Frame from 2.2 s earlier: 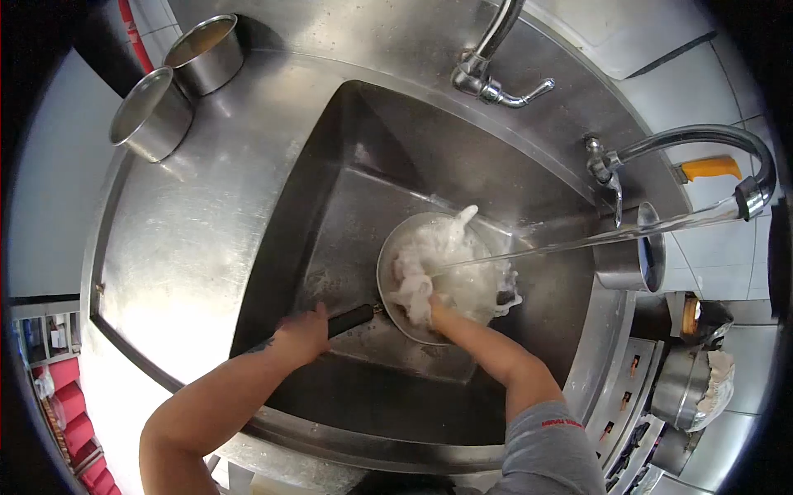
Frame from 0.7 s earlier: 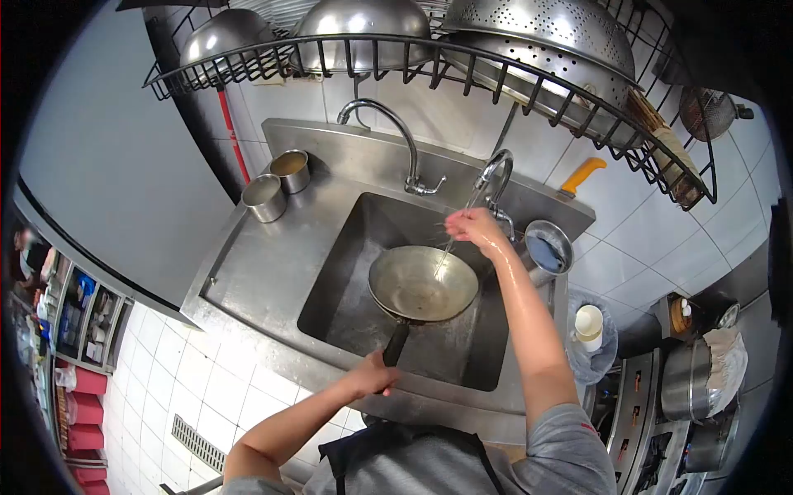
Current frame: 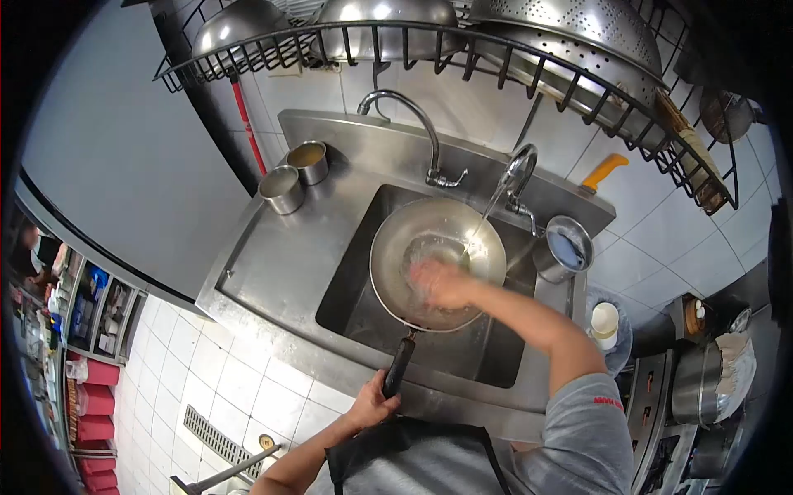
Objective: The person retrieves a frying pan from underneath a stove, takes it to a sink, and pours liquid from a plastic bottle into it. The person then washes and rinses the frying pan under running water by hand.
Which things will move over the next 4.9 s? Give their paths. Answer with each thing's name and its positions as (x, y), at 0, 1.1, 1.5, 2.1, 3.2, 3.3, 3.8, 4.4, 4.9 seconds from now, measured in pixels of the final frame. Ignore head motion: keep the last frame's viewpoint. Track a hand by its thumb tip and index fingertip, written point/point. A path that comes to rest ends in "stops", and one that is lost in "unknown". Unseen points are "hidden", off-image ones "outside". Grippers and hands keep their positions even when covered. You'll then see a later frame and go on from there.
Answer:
steel frying pan with black handle: (436, 266) (444, 294) (449, 290) (449, 312) (450, 321) (451, 320) (437, 318) (440, 276) (374, 216)
left hand: (399, 397)/(391, 380) (457, 329)/(454, 335) (482, 224)/(479, 239) (463, 347)/(486, 326) (459, 324)/(478, 309) (462, 343)/(484, 328) (415, 353)/(409, 337) (379, 273)/(374, 291) (360, 318)/(387, 336)
right hand: (428, 299)/(416, 271) (460, 342)/(462, 351) (455, 337)/(465, 342) (438, 416)/(446, 408) (430, 418)/(443, 404) (433, 417)/(445, 403) (441, 404)/(443, 402) (465, 368)/(480, 350) (384, 314)/(380, 315)

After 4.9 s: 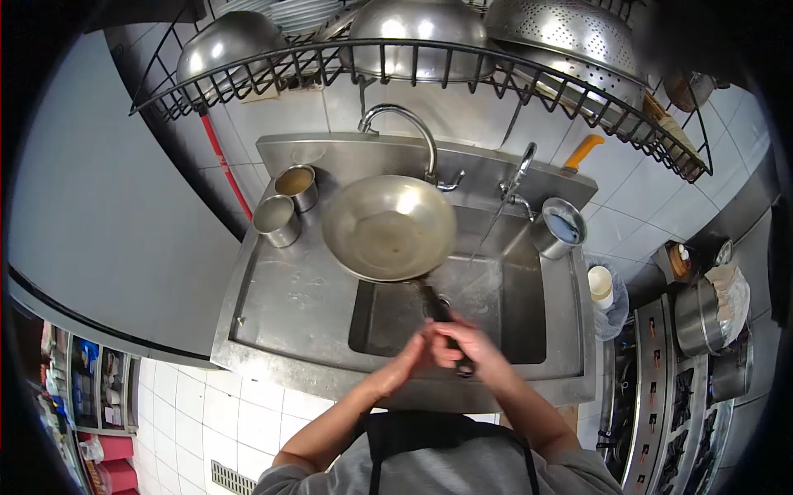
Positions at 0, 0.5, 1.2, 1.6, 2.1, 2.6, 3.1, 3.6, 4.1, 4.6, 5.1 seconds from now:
steel frying pan with black handle: (390, 231) (355, 230) (351, 223) (354, 221) (354, 221) (354, 221) (334, 233) (332, 232) (335, 230) (338, 230) (336, 222)
left hand: (416, 334)/(439, 345) (353, 325)/(348, 322) (317, 302)/(304, 282) (479, 224)/(496, 237) (511, 201)/(511, 204) (345, 284)/(317, 268) (294, 324)/(292, 320) (277, 320)/(280, 315) (279, 315)/(279, 311) (283, 315)/(284, 310) (286, 306)/(286, 301)
right hand: (439, 324)/(434, 327) (445, 187)/(450, 183) (489, 205)/(489, 218) (499, 182)/(492, 202) (525, 207)/(496, 205) (429, 208)/(420, 207) (347, 263)/(344, 242) (336, 247)/(330, 226) (331, 244)/(328, 222) (379, 244)/(379, 224) (337, 241)/(335, 222)

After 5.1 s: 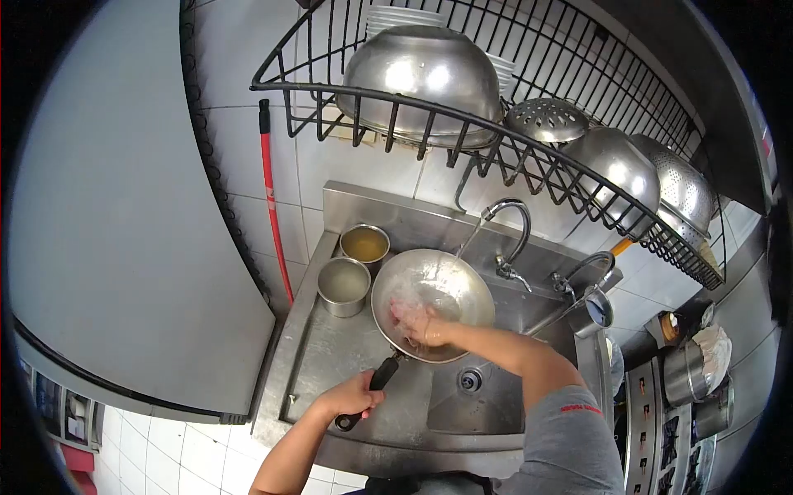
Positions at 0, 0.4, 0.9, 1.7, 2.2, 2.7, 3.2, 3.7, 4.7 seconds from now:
steel frying pan with black handle: (432, 306) (435, 302) (444, 305) (444, 305) (494, 311) (490, 311) (433, 301) (434, 296) (445, 308)
left hand: (387, 397)/(381, 390) (389, 392)/(383, 387) (408, 399)/(401, 393) (408, 395)/(400, 391) (467, 395)/(474, 394) (445, 414)/(446, 407) (404, 403)/(402, 392) (399, 392)/(398, 382) (404, 403)/(399, 397)
right hand: (411, 319)/(407, 297) (434, 310)/(438, 288) (421, 322)/(423, 297) (421, 327)/(430, 303) (511, 342)/(507, 332) (493, 356)/(499, 349) (431, 310)/(435, 286) (413, 299)/(413, 274) (396, 300)/(404, 272)

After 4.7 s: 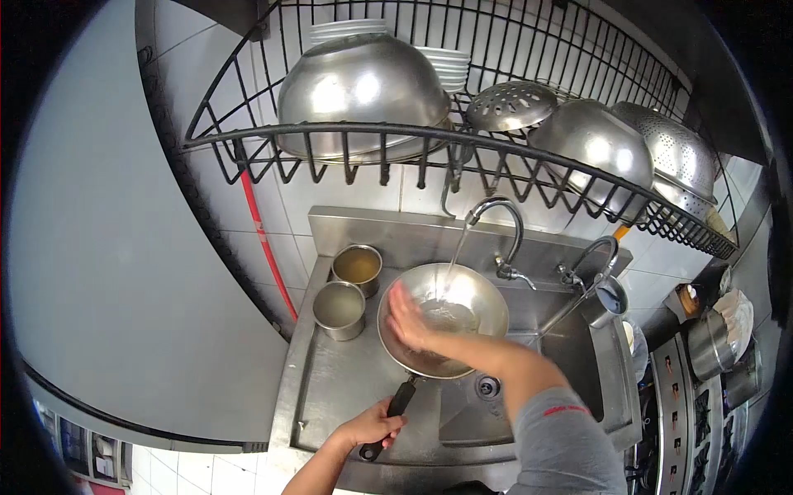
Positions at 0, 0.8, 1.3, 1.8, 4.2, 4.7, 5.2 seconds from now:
steel frying pan with black handle: (442, 321) (440, 318) (432, 313) (470, 329) (476, 313) (483, 333) (551, 358)
left hand: (407, 422)/(402, 417) (404, 417)/(399, 409) (402, 410)/(397, 405) (467, 409)/(461, 412) (492, 324)/(502, 334) (498, 315)/(483, 291) (453, 360)/(453, 349)
right hand: (394, 317)/(399, 288) (402, 315)/(402, 285) (449, 309)/(445, 281) (522, 369)/(509, 370) (505, 399)/(511, 401) (520, 420)/(518, 416) (585, 440)/(588, 434)

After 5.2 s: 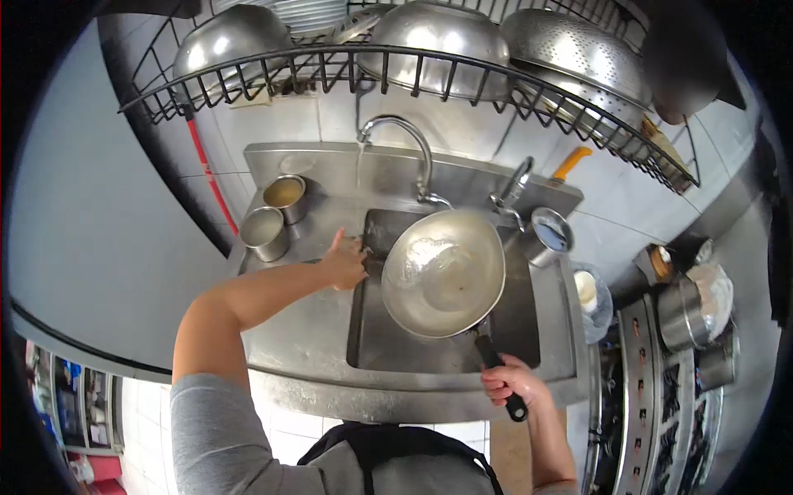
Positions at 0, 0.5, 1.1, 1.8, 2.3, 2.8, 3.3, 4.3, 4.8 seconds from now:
steel frying pan with black handle: (444, 275) (523, 305) (382, 267) (339, 231) (483, 292) (473, 266) (489, 278) (496, 277) (494, 272)
left hand: (357, 276)/(360, 267) (373, 253)/(369, 260) (275, 319)/(279, 309) (257, 362)/(272, 351) (312, 358)/(328, 351) (415, 280)/(434, 274) (491, 319)/(502, 298) (493, 273)/(491, 271) (506, 301)/(510, 283)
right hand: (486, 377)/(491, 371) (546, 416)/(554, 409) (421, 375)/(421, 376) (371, 340)/(372, 337) (485, 403)/(492, 394) (469, 385)/(470, 376) (485, 387)/(485, 379) (497, 381)/(496, 374) (495, 377)/(494, 367)

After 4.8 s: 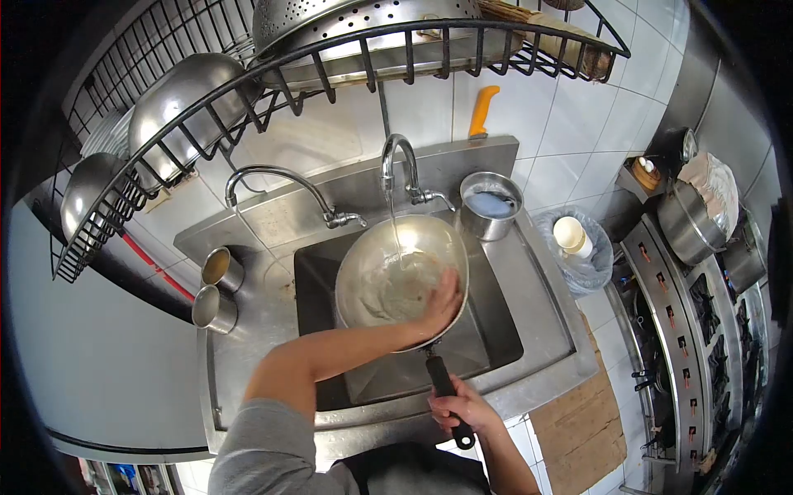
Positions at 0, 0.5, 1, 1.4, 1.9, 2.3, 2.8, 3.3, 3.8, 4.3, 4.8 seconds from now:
steel frying pan with black handle: (403, 283) (399, 300) (423, 297) (428, 301) (423, 300) (427, 299) (419, 309) (413, 308) (429, 302) (434, 306) (422, 313)
left hand: (453, 299)/(453, 277) (450, 276)/(439, 247) (405, 278)/(419, 254) (393, 312)/(393, 282) (437, 287)/(451, 259) (414, 364)/(406, 353) (400, 314)/(400, 285) (427, 286)/(427, 250) (405, 264)/(400, 260) (412, 274)/(434, 261) (412, 366)/(406, 362)
right hand: (436, 403)/(437, 389) (442, 414)/(442, 405) (464, 408)/(462, 395) (459, 410)/(459, 395) (464, 416)/(464, 400) (468, 406)/(468, 389) (473, 420)/(473, 404) (450, 435)/(449, 421) (462, 425)/(460, 411) (465, 428)/(464, 412) (455, 409)/(454, 394)

